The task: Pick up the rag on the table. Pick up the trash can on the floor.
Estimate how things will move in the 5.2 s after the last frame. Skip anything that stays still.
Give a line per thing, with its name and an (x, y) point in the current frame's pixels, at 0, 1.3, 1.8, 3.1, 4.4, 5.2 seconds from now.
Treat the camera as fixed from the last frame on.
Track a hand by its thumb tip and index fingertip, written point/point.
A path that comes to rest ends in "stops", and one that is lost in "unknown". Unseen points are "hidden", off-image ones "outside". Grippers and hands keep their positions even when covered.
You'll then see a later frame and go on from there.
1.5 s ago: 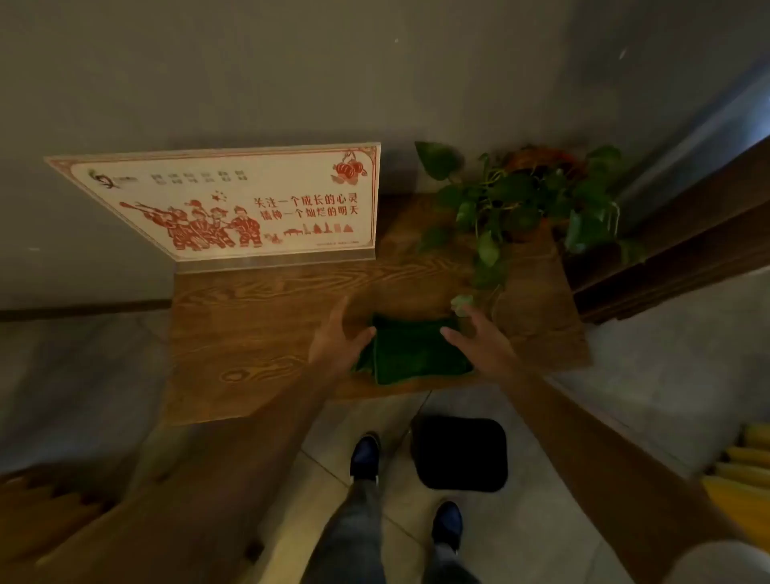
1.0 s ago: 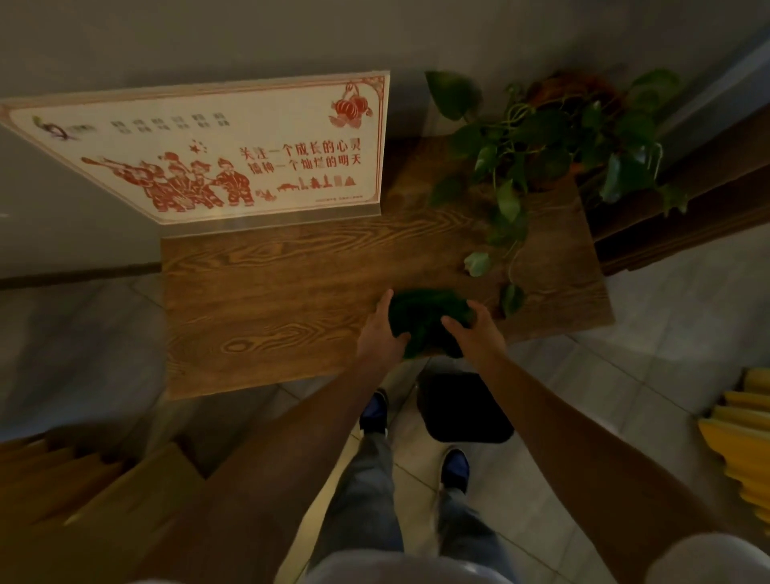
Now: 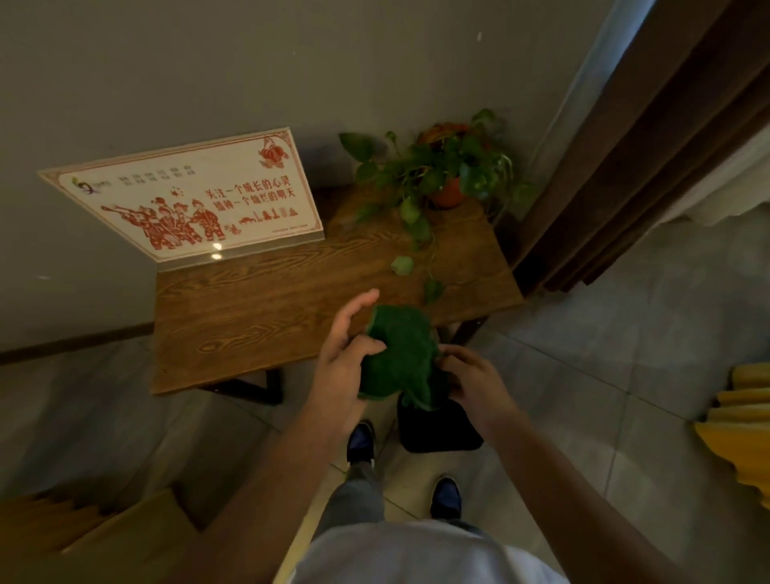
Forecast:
green rag: (398, 354) (340, 561) outside outside (511, 488) (503, 460)
left hand: (383, 349)/(383, 297) (269, 522)/(261, 477) (283, 547)/(293, 479) (350, 522)/(314, 437) (450, 448)/(446, 418) (442, 457)/(460, 441)
right hand: (435, 363)/(429, 359) (364, 502)/(358, 472) (349, 527)/(343, 482) (368, 528)/(416, 455) (517, 469)/(533, 451) (511, 449)/(525, 440)

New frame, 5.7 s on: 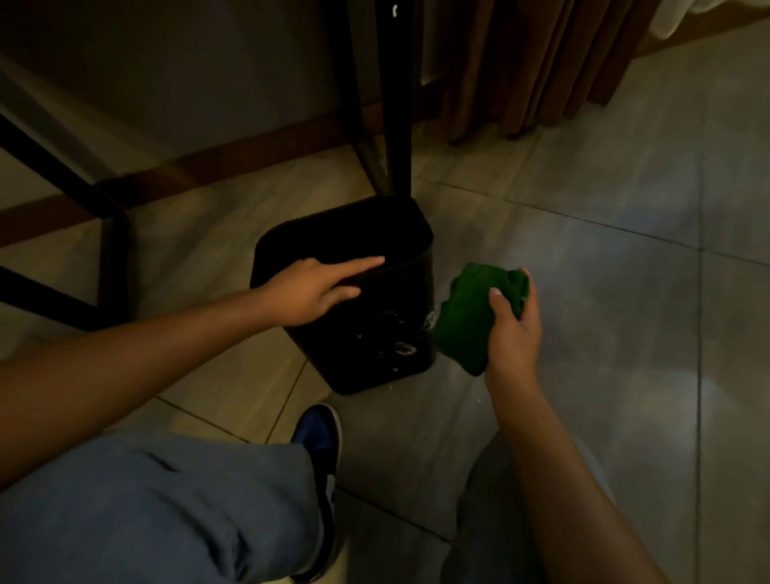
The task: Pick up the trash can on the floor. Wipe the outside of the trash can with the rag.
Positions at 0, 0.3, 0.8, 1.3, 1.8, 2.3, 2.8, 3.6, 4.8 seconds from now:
green rag: (478, 314) (492, 325) (454, 326) (442, 321) (425, 303) (372, 297) (439, 336) (426, 322) (355, 336)
black plastic trash can: (353, 295) (358, 339) (351, 337) (347, 335) (333, 334) (338, 327) (337, 321) (324, 320) (333, 313)
left hand: (352, 286)/(376, 251) (341, 287)/(355, 244) (338, 293)/(354, 254) (343, 296)/(358, 258) (350, 286)/(363, 255) (345, 283)/(350, 244) (331, 274)/(334, 240) (315, 275)/(315, 243) (302, 268)/(304, 240)
right hand: (493, 291)/(517, 271) (509, 302)/(520, 288) (456, 294)/(468, 288) (452, 298)/(455, 288) (421, 303)/(429, 284) (353, 320)/(372, 288) (424, 339)/(443, 327) (418, 326)/(433, 312) (330, 351)/(344, 325)

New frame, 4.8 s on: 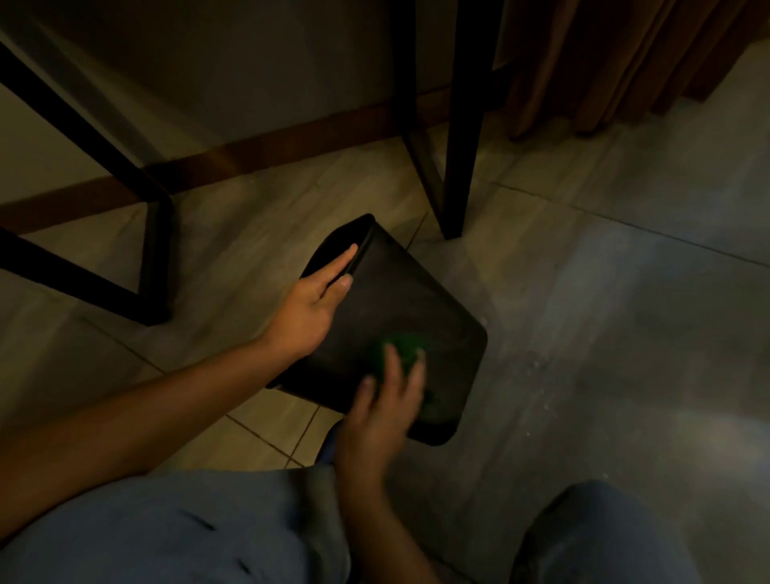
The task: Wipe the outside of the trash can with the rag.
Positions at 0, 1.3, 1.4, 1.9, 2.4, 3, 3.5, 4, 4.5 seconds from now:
green rag: (403, 361) (380, 332) (428, 319) (454, 345) (365, 346) (496, 353) (375, 330) (476, 369) (484, 371)
black plastic trash can: (379, 331) (368, 322) (365, 322) (359, 323) (369, 325) (374, 328) (384, 326) (387, 331) (376, 339)
left hand: (349, 280)/(353, 248) (341, 276)/(345, 243) (333, 278)/(334, 245) (317, 277)/(316, 248) (317, 274)/(322, 245) (327, 275)/(327, 241) (343, 279)/(347, 244) (365, 305)/(367, 257) (330, 393)/(354, 354)
right hand: (375, 376)/(391, 346) (347, 356)/(358, 323) (414, 326)/(427, 306) (445, 348)/(457, 334) (345, 366)/(358, 336) (492, 349)/(507, 339) (354, 344)/(373, 310) (457, 374)/(480, 359) (475, 366)/(493, 354)

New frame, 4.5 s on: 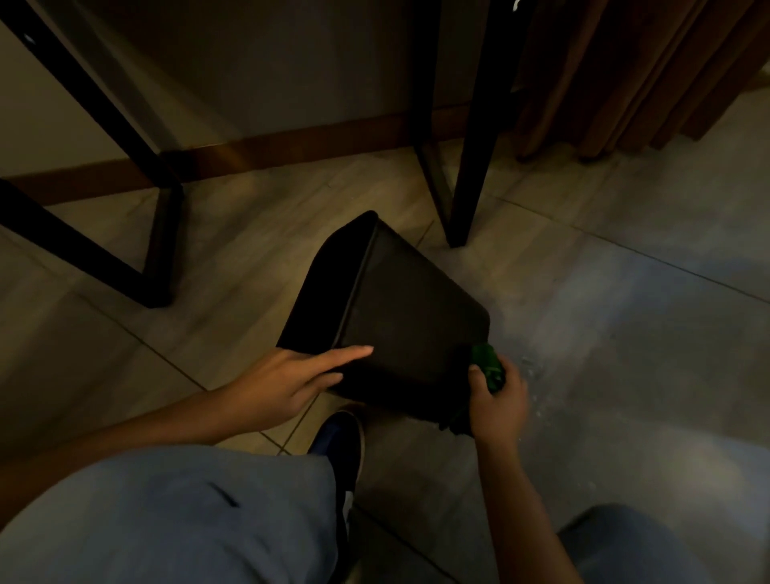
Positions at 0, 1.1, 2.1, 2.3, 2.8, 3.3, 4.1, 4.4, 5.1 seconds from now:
green rag: (484, 371) (502, 352) (529, 344) (527, 366) (489, 366) (422, 281) (482, 330) (457, 325) (405, 286)
black plastic trash can: (387, 325) (391, 338) (396, 326) (401, 338) (402, 331) (408, 335) (415, 334) (416, 333) (419, 347)
left hand: (340, 373)/(366, 338) (423, 236)/(439, 214) (359, 271)/(361, 232) (347, 283)/(351, 249) (353, 285)/(354, 246) (370, 291)/(370, 248) (371, 289)/(369, 249) (370, 291)/(369, 252) (363, 303)/(364, 263)
right hand: (476, 365)/(493, 356) (498, 341)/(508, 325) (536, 318)/(552, 310) (526, 342)/(542, 341) (466, 378)/(490, 347) (409, 289)/(419, 263) (483, 316)/(485, 304) (486, 307)/(488, 295) (382, 291)/(404, 257)

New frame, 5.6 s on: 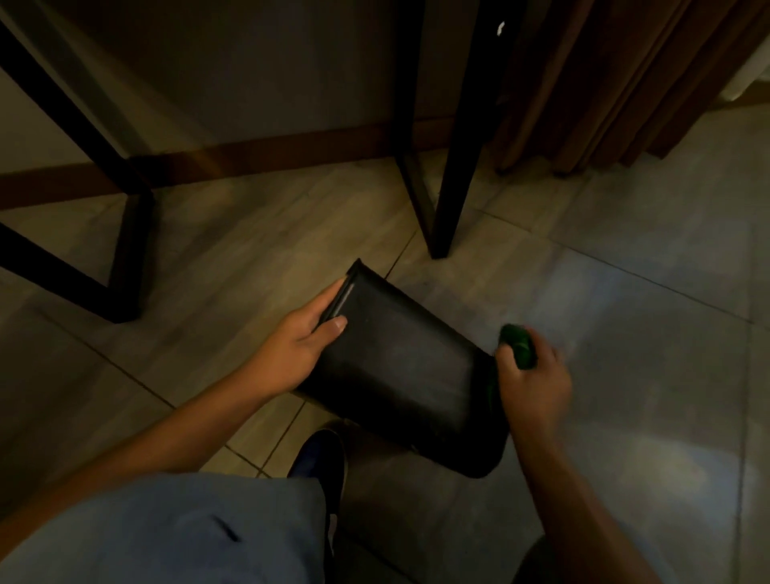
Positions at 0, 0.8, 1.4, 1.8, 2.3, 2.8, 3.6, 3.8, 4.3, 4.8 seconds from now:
green rag: (514, 352) (400, 320) (513, 372) (348, 306) (490, 383) (378, 349) (502, 359) (439, 300) (476, 388) (529, 371)
black plastic trash can: (402, 370) (410, 374) (403, 380) (402, 367) (391, 358) (394, 354) (395, 353) (397, 350) (395, 339) (400, 359)
left hand: (346, 319)/(348, 279) (352, 328)/(350, 285) (341, 328)/(344, 295) (314, 293)/(353, 291) (308, 294)/(330, 274) (315, 295)/(319, 272) (338, 309)/(328, 270) (341, 301)/(341, 267) (323, 286)/(328, 266) (340, 290)/(343, 265)
right hand: (504, 345)/(518, 329) (383, 321)/(400, 292) (514, 369)/(523, 350) (325, 326)/(328, 287) (485, 385)/(502, 357) (365, 360)/(377, 321) (501, 355)/(514, 329) (436, 298)/(448, 268) (465, 397)/(481, 369) (514, 379)/(533, 355)

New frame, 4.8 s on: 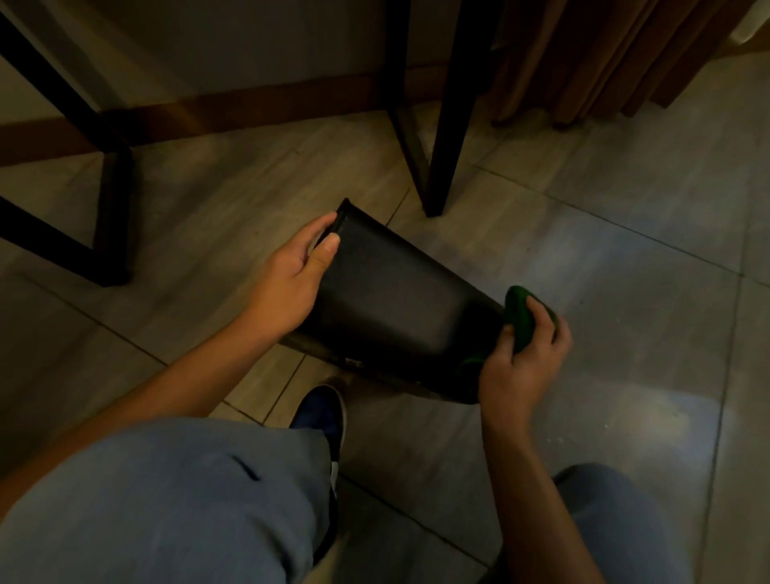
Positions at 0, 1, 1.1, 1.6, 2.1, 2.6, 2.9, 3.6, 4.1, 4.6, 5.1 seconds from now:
green rag: (522, 320) (500, 319) (502, 321) (517, 334) (517, 354) (493, 362) (489, 362) (486, 361) (485, 326) (471, 318) (448, 310)
black plastic trash can: (395, 308) (386, 309) (387, 309) (360, 375) (369, 339) (374, 326) (378, 321) (376, 332) (373, 331) (357, 329) (338, 340)
left hand: (332, 238)/(335, 213) (294, 337)/(302, 297) (299, 333)/(309, 294) (321, 275)/(339, 251) (348, 257)/(344, 194) (340, 286)/(338, 226) (345, 267)/(333, 209) (334, 285)/(336, 239) (328, 290)/(330, 247) (324, 292)/(318, 244) (289, 310)/(280, 269)
right hand: (508, 328)/(527, 304) (485, 331)/(506, 305) (488, 333)/(508, 307) (517, 332)/(536, 302) (520, 341)/(539, 314) (507, 351)/(517, 331) (504, 343)/(510, 329) (503, 341)/(511, 332) (491, 309)/(500, 305) (468, 312)/(487, 297) (445, 305)/(461, 287)

